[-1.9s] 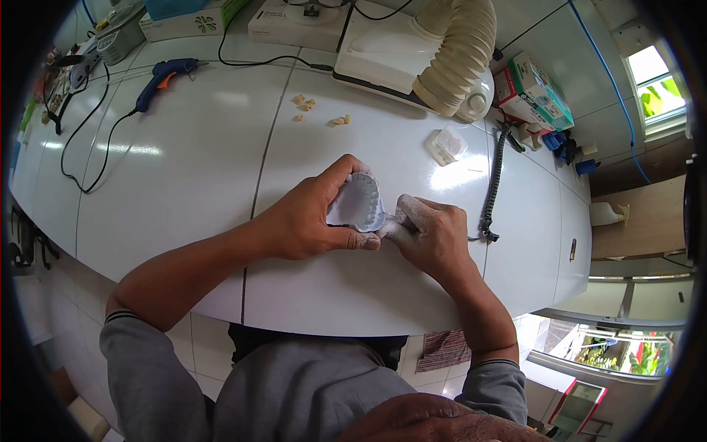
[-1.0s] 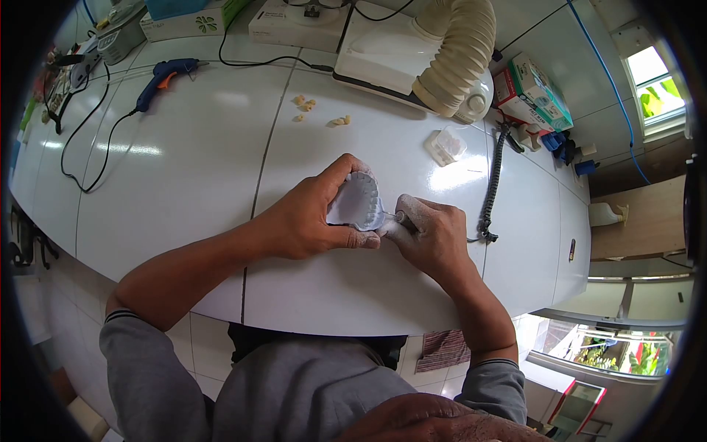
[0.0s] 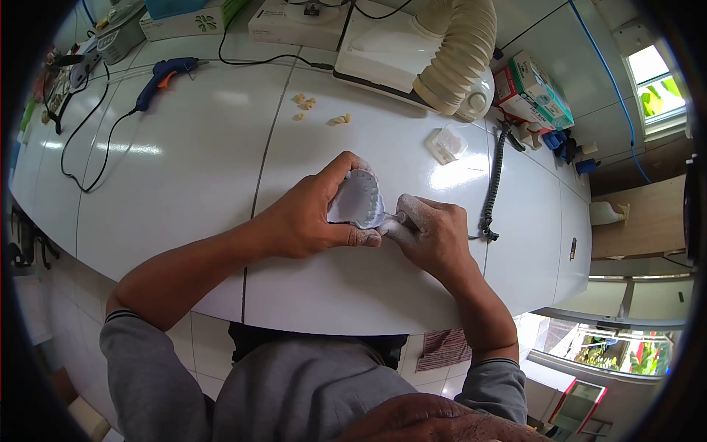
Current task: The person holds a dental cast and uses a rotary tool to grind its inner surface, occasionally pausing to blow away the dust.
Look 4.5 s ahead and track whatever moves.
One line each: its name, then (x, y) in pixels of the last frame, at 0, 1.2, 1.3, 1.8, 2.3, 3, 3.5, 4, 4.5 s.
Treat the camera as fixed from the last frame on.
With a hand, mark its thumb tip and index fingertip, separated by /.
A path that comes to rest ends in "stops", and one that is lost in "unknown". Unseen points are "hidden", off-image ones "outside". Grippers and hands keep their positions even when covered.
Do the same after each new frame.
rotary handpiece with coiled cord: (409, 221) (415, 207) (411, 209) (407, 214) stops
right hand: (378, 230)/(401, 219) (380, 221)/(410, 205) (379, 223)/(409, 207) (377, 223)/(406, 211) stops

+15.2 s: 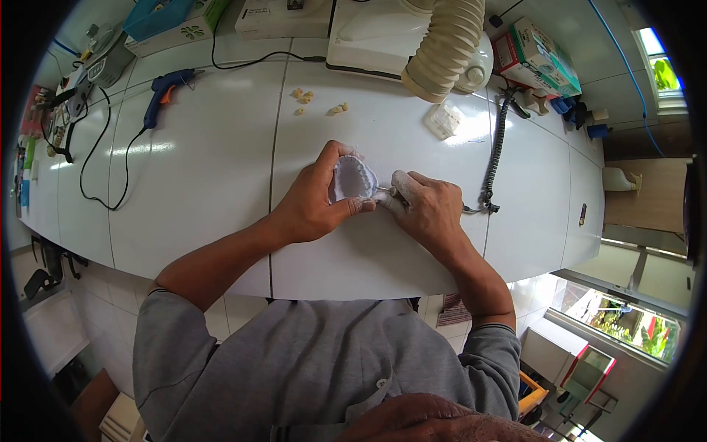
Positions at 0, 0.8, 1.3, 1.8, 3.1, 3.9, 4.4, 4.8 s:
pale blue-grey dental cast: (353, 179) (354, 185) (354, 191) (354, 197) stops
left hand: (373, 207)/(359, 162) (369, 214)/(364, 167) (366, 226)/(368, 174) (359, 230)/(362, 178) stops
right hand: (379, 199)/(398, 191) (378, 203)/(399, 191) (378, 208)/(399, 191) (376, 215)/(398, 193) stops

